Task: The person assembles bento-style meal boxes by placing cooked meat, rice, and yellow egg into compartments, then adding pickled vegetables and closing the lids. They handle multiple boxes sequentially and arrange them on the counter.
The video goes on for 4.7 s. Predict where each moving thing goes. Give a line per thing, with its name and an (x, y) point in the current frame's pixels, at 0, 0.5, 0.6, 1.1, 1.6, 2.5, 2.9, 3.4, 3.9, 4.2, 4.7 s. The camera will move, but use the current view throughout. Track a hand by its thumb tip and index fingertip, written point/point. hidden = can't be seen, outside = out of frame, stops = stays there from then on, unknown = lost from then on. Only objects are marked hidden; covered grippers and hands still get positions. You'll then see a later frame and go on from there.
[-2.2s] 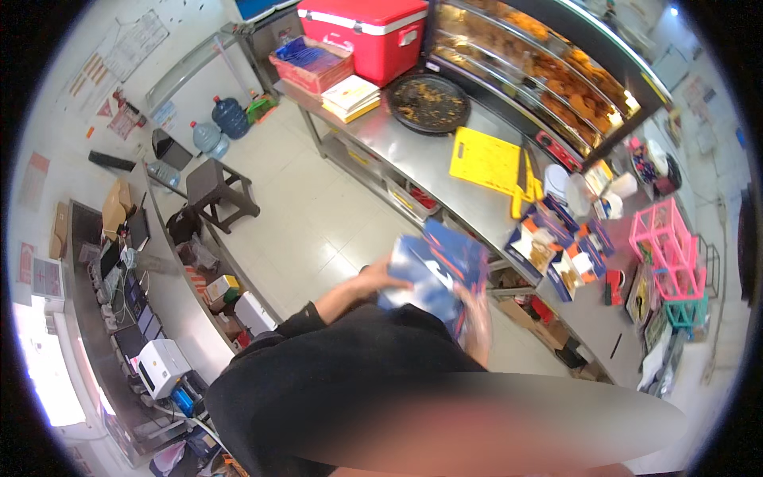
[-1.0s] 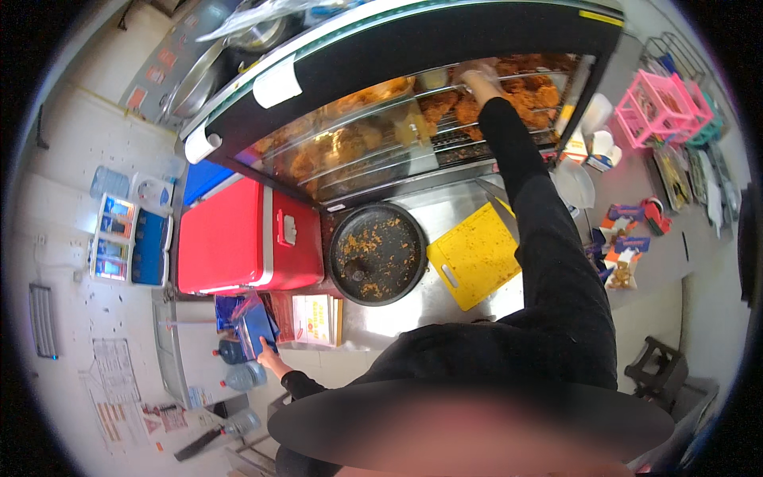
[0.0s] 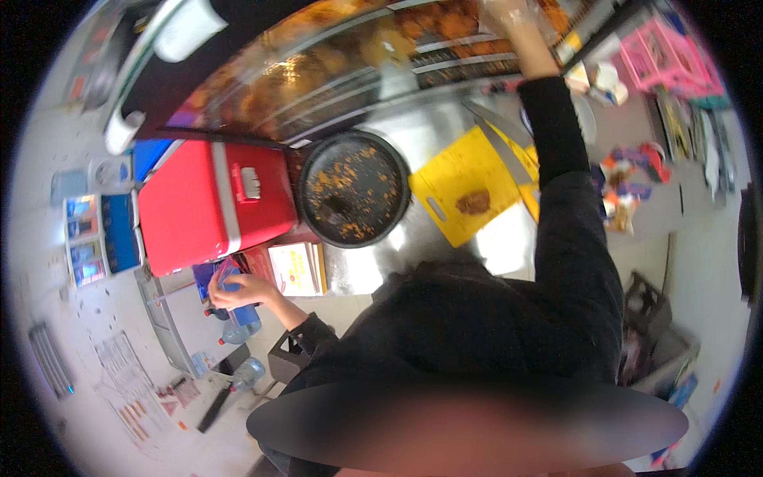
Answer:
yellow-handled knife: (513, 165) (513, 165) (513, 165) (513, 165) (513, 165) (475, 210) (472, 205) (478, 204) (484, 202) (476, 209) (467, 207)
left hand: (223, 280)/(218, 273) (251, 339)/(244, 333) (248, 332)/(240, 326) (254, 261)/(255, 256) (336, 267)/(344, 266) (492, 164)/(493, 155) (492, 159)/(493, 146) (494, 157)/(495, 143) (496, 155)/(497, 141) (495, 157)/(498, 142) (485, 161)/(487, 149)
right hand: (494, 0)/outside outside outside (471, 178)/(475, 168) (469, 175)/(477, 164) (480, 229)/(482, 227) (475, 223)/(478, 221) (481, 223)/(483, 222) (485, 216)/(487, 205) (478, 232)/(477, 224) (465, 228)/(467, 220)

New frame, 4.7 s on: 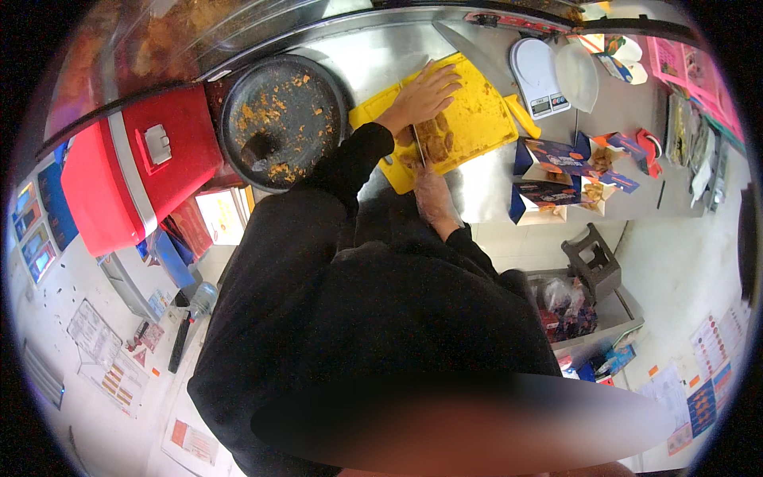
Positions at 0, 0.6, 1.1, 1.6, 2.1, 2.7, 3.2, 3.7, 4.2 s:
stack of flat blue cartons: (174, 260) (174, 260) (174, 260) (174, 239) (169, 250) stops
fried chicken fillet: (429, 148) (429, 148) (429, 148) (429, 148) (429, 148) (429, 148) (429, 148) (417, 143) (412, 115)
yellow-handled knife: (421, 150) (407, 154) (494, 116) (486, 132) stops
blue and orange meal box: hidden hidden hidden hidden (177, 287) (229, 297) (247, 317) (300, 262) (354, 246)
left hand: (452, 99)/(457, 85) (438, 102)/(442, 88) (199, 192)/(187, 189) (190, 242)/(173, 253) (206, 266)/(172, 264) (272, 277)/(242, 265) (278, 246)/(258, 225) (274, 233)/(262, 221) (333, 237)/(314, 210)
right hand: (416, 174)/(420, 162) (402, 182)/(407, 174) (487, 158)/(495, 140) (394, 147)/(402, 132) (318, 194)/(323, 175) (257, 248)/(262, 222) (285, 309)/(267, 301) (392, 168)/(445, 139) (443, 119)/(453, 110)

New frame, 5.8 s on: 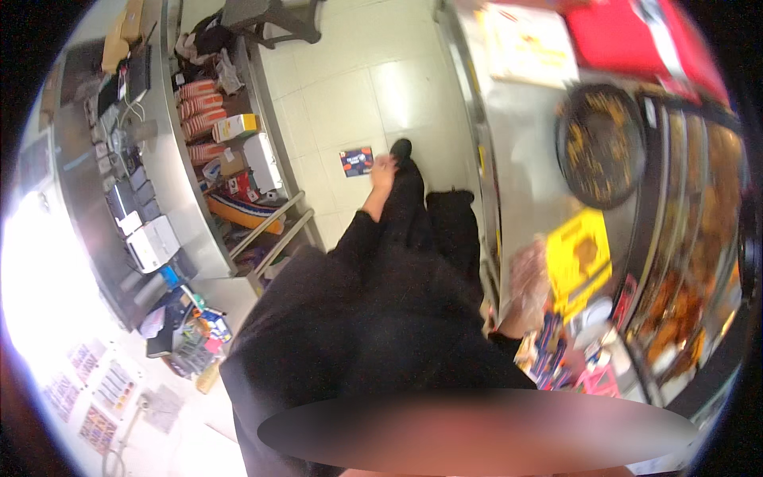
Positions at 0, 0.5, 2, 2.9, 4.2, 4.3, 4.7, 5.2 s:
fried chicken fillet: (585, 252) (585, 252) (585, 252) (596, 268) hidden hidden hidden hidden
blue and orange meal box: (356, 161) (361, 169) (555, 258) (573, 224) (566, 224) stops
left hand: (393, 160)/(393, 158) (373, 163)/(360, 170) (512, 203)/(518, 192) (541, 185)/(539, 160) unknown
right hand: (539, 255)/(535, 242) (449, 168)/(449, 168) (559, 275)/(581, 274) (586, 262)/(597, 267) unknown

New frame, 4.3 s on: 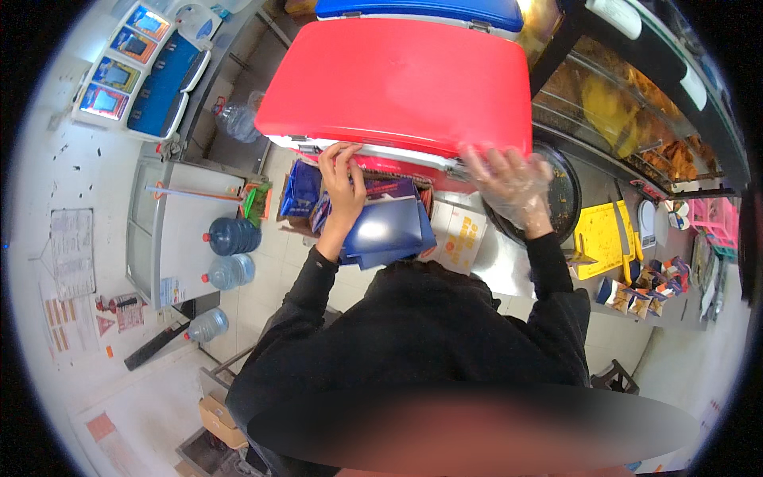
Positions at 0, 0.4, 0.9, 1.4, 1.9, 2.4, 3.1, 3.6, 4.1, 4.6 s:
red cooler lid: (397, 86) (405, 3) outside stops
white wrapped rice portion: hidden (458, 157) (458, 157) (458, 157) (459, 156) (444, 132) (621, 330) (638, 305) (651, 308) hidden
white wrapped rice portion: hidden hidden hidden hidden hidden hidden hidden (401, 143) (620, 291) hidden
white wrapped rice portion: hidden hidden hidden hidden hidden hidden hidden (427, 176) (653, 280) (664, 313)
white wrapped rice portion: hidden hidden hidden hidden hidden hidden hidden (414, 204) (648, 284) (654, 307)
left hand: (353, 161)/(358, 146) (363, 86)/(371, 75) (418, 138)/(422, 135) (418, 164)/(417, 165) (427, 168)/(428, 168) (426, 162)/(432, 159) (386, 133)/(406, 137) (434, 224)/(399, 153) (650, 294)/(648, 261) (649, 316)/(657, 306)
right hand: (474, 167)/(469, 138) outside (445, 85)/(445, 82) (458, 132)/(461, 128) (475, 178)/(472, 171) (461, 120)/(460, 114) (604, 330)/(611, 327) (610, 306)/(612, 292) (626, 295)/(629, 290) (665, 313)/(667, 305)

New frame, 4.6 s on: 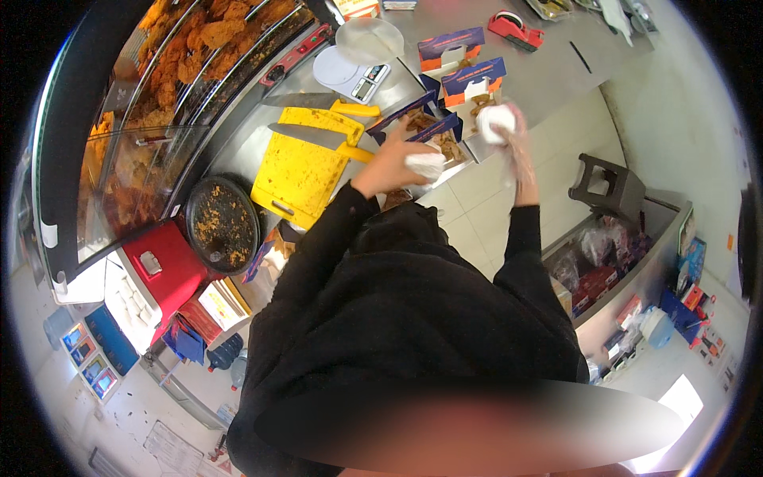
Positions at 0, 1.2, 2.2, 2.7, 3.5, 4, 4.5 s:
red cooler lid: (81, 284) (81, 284) (81, 284) (81, 284) (81, 284) (75, 272) (92, 305)
white wrapped rice portion: (424, 165) (434, 110) hidden hidden hidden hidden hidden
white wrapped rice portion: hidden hidden hidden hidden (178, 274) (152, 295) (171, 419)
white wrapped rice portion: hidden hidden hidden hidden hidden (170, 286) (162, 412)
left hand: (424, 186)/(434, 154) (396, 145)/(387, 148) (240, 197)/(236, 190) (171, 270)/(163, 258) (188, 264)/(198, 252) (167, 289)/(172, 273) (175, 420)/(156, 403)
right hand: (489, 127)/(496, 105) (440, 124)/(430, 101) (409, 116)/(404, 107) (322, 175)/(325, 160) (193, 236)/(198, 216) (48, 285)/(44, 283) (88, 321)/(78, 315)

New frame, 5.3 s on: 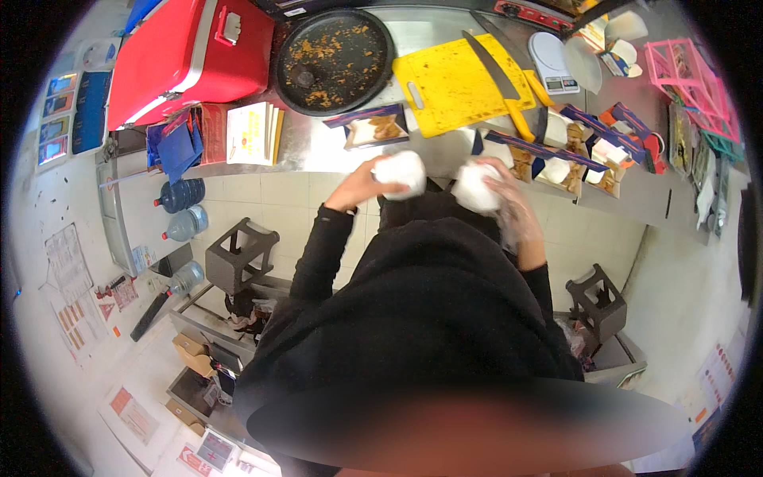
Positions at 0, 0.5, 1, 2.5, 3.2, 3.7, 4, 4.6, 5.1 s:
fried chicken fillet: (520, 161) (520, 161) (520, 161) (520, 161) (520, 161) (520, 161) (501, 161) (475, 161) (489, 165)
blue and orange meal box: (510, 155) (510, 155) (510, 155) (510, 155) (510, 155) (510, 155) (510, 155) (459, 152) (474, 158)
blue and orange meal box: (372, 126) (372, 126) (358, 117) stops
white wrapped rice portion: (496, 153) (496, 153) (496, 153) (496, 153) (496, 153) (496, 153) (496, 153) (461, 152) (480, 159)
white wrapped rice portion: (401, 174) (360, 123) (348, 133) (353, 128) stops
white wrapped rice portion: (477, 187) (551, 226) (401, 166) (617, 122) (571, 133) (573, 124) (588, 127) stops
left hand: (400, 189)/(394, 159) (355, 129)/(356, 108) (342, 132)/(342, 123) (603, 155)/(606, 148) (604, 176)/(609, 170) (606, 174)/(610, 167) (559, 145)/(566, 134) (450, 142)/(443, 133) (471, 149)/(464, 146)
right hand: (487, 181)/(479, 163) (568, 221)/(556, 202) (384, 161)/(384, 143) (625, 133)/(619, 110) (577, 132)/(569, 116) (577, 125)/(571, 116) (593, 129)/(589, 112) (609, 166)/(620, 157) (614, 154)/(616, 149)

